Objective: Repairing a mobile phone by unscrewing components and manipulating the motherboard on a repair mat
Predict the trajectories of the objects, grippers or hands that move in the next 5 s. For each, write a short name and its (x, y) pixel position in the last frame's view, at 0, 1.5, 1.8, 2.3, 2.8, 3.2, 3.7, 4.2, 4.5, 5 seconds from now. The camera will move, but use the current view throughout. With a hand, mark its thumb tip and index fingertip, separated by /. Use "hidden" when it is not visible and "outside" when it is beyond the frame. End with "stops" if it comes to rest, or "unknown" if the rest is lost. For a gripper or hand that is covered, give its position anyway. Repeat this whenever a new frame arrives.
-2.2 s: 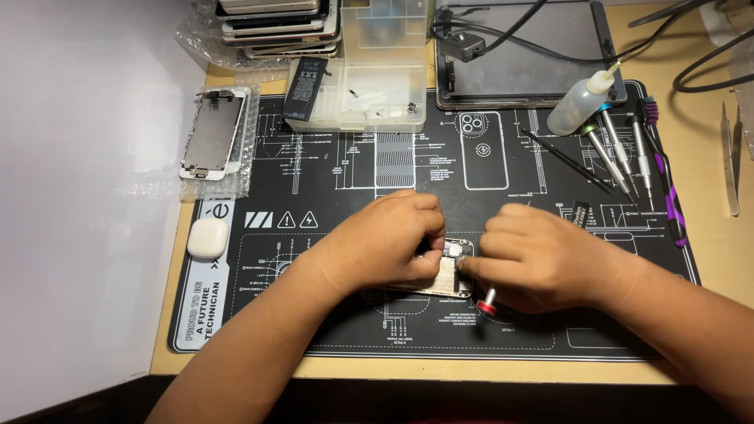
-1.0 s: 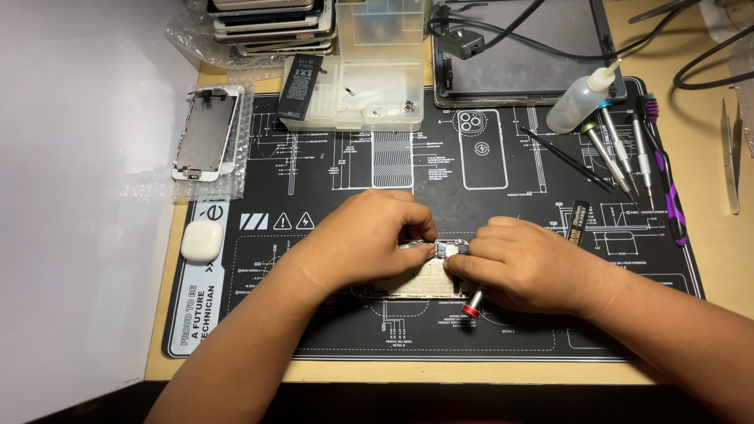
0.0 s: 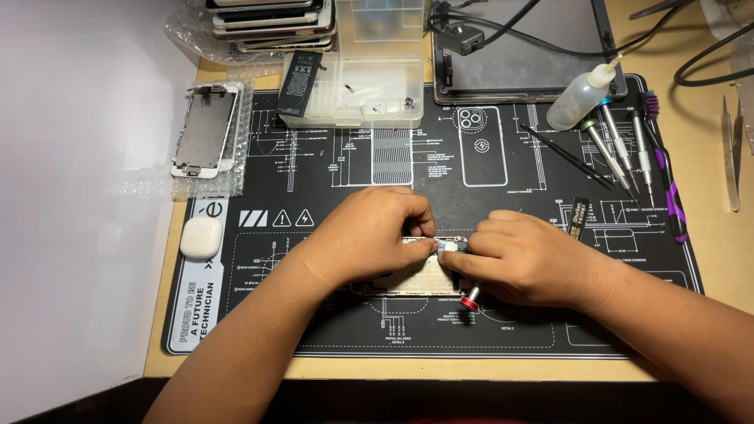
opened phone chassis: (411, 270) (408, 286) stops
silver screwdriver with red cap: (475, 291) (469, 297) (469, 297) (469, 296) (470, 296) (472, 295) (524, 236) (481, 240) (480, 250) (479, 251)
left hand: (432, 246)/(422, 237) (418, 259)/(412, 249) (418, 259)/(412, 248) (420, 256)/(417, 248) (421, 259)/(416, 247) (421, 259)/(416, 248) (421, 255)/(417, 252) (418, 256)/(416, 248) (422, 255)/(416, 246) (414, 251)/(415, 247)
right hand: (461, 272)/(452, 261) (453, 275)/(447, 265) (453, 276)/(447, 266) (454, 276)/(446, 266) (452, 278)/(447, 269) (454, 275)/(447, 267) (520, 234)/(494, 245) (452, 253)/(454, 250) (451, 257)/(449, 257) (451, 258)/(450, 260)

